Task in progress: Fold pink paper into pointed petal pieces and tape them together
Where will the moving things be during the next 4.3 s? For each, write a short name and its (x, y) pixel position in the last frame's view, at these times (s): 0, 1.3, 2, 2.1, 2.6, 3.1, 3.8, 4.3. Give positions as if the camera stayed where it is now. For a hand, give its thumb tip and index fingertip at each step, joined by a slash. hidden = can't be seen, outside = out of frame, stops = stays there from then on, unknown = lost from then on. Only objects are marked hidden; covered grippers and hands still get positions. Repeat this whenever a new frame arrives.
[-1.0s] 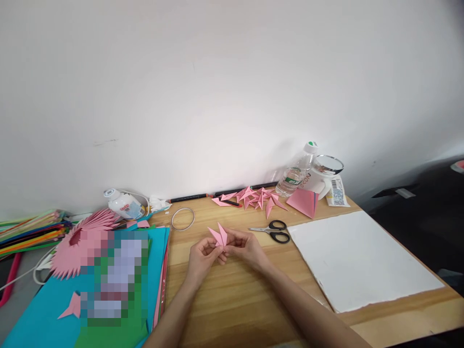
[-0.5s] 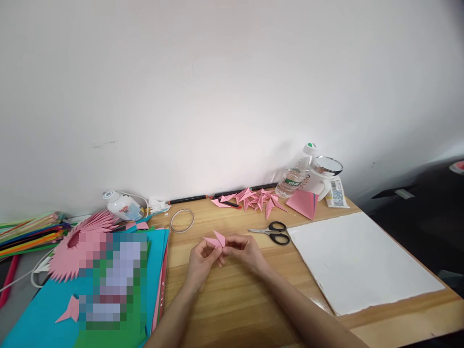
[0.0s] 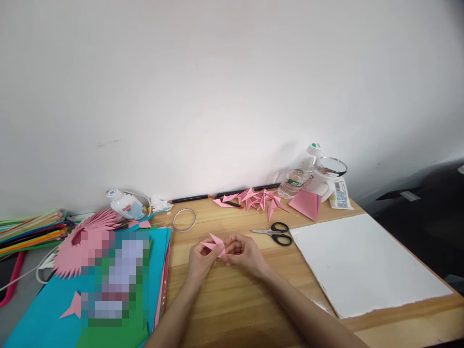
left hand: (224, 246)/(221, 245) (221, 243)/(221, 253) (224, 245)/(221, 258) (223, 245)/(220, 258) (230, 249)/(228, 258) stops
right hand: (221, 262)/(226, 247) (221, 255)/(224, 263) (221, 253)/(225, 261) (221, 254)/(225, 261) (226, 244)/(223, 242) (230, 241)/(225, 241) stops

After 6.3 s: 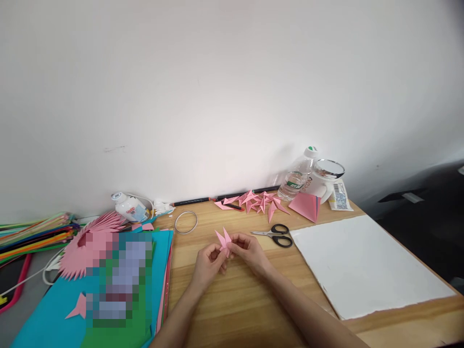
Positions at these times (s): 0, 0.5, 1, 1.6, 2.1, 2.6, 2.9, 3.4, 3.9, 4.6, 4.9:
pink origami petal assembly: (224, 242) (224, 243) (222, 246) (218, 244) (216, 243) (213, 242) (216, 243) stops
folded pink paper petal: (280, 205) (280, 205) (280, 205) (279, 206) (282, 215) (231, 242) (233, 243) (237, 247) (232, 244) stops
left hand: (230, 249)/(227, 258) (230, 248)/(230, 257) (232, 255)/(229, 263) (228, 251)/(227, 256) (226, 249)/(224, 253) (225, 249)/(223, 249) (227, 250)/(226, 251) stops
right hand: (230, 245)/(227, 248) (229, 244)/(228, 246) (239, 230)/(236, 228) (288, 215)/(280, 211) (279, 211)/(278, 207) (237, 235)/(239, 233) (234, 241)/(233, 238) (232, 240)/(235, 246) (235, 245)/(233, 247) (231, 248)/(229, 243) (230, 250)/(227, 250)

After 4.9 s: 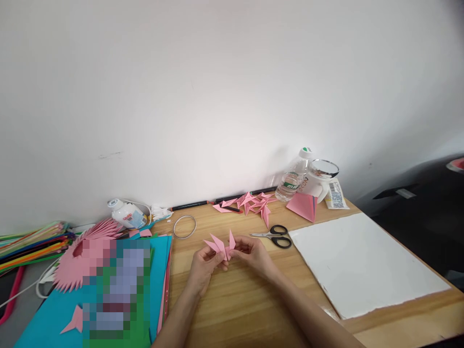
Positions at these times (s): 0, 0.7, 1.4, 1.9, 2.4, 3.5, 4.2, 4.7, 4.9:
right hand: (230, 253)/(227, 254) (228, 253)/(225, 242) (229, 260)/(226, 233) (230, 262)/(222, 234) (229, 259)/(221, 236) (230, 262)/(221, 237) (230, 255)/(228, 256) stops

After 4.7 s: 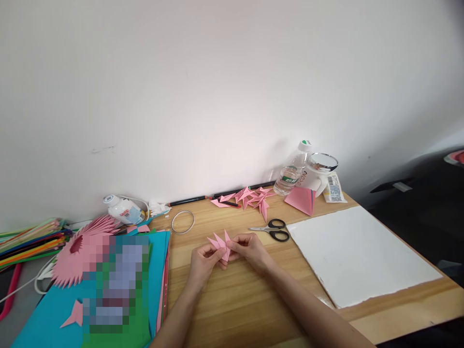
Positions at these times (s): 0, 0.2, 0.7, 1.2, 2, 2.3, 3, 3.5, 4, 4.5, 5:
pink origami petal assembly: (218, 246) (218, 246) (221, 247) (220, 246) (220, 246) (219, 247) (216, 246) (207, 241) stops
folded pink paper petal: (227, 244) (226, 244) (229, 245) (230, 244) (229, 243) (229, 243) (225, 242) (215, 236) stops
folded pink paper petal: (263, 208) (263, 208) (263, 208) (263, 208) (263, 208) (263, 208) (263, 208) (260, 206) (260, 215) (231, 240) (231, 240)
left hand: (227, 250)/(226, 256) (228, 250)/(226, 255) (229, 252)/(227, 258) (230, 253)/(228, 256) (233, 257)/(232, 256) (234, 257)/(235, 260) (231, 254)/(233, 258) (222, 246)/(222, 247) stops
right hand: (229, 246)/(229, 252) (228, 247)/(228, 252) (225, 248)/(229, 252) (225, 248)/(228, 252) (225, 248)/(228, 252) (225, 247)/(228, 253) (229, 237)/(226, 236) (264, 211)/(256, 208) (256, 211)/(255, 217) (235, 234)/(232, 228) (231, 241)/(230, 227)

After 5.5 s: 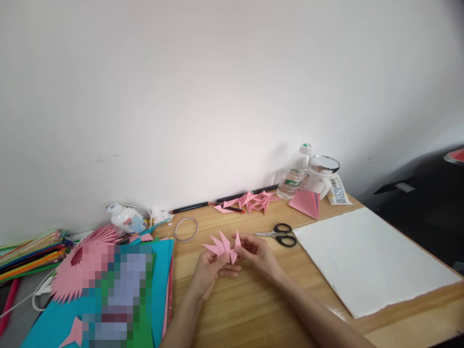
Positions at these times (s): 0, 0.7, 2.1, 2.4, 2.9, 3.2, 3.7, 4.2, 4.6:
pink origami petal assembly: (217, 248) (219, 249) (227, 254) (225, 253) (226, 253) (223, 253) (219, 250) (222, 250) (218, 249)
folded pink paper petal: (225, 244) (227, 246) (231, 248) (233, 247) (233, 244) (231, 244) (235, 245) (231, 246) (227, 245)
left hand: (232, 255)/(236, 255) (234, 258)/(237, 257) (242, 265)/(240, 265) (241, 263)/(239, 261) (239, 261)/(234, 262) (237, 258)/(233, 258) (234, 254)/(229, 252) stops
right hand: (236, 248)/(230, 240) (235, 251)/(231, 241) (234, 253)/(234, 254) (237, 248)/(236, 247) (234, 250)/(234, 248) (234, 250)/(234, 243) (235, 251)/(233, 243) (233, 255)/(230, 247) (233, 257)/(229, 249)

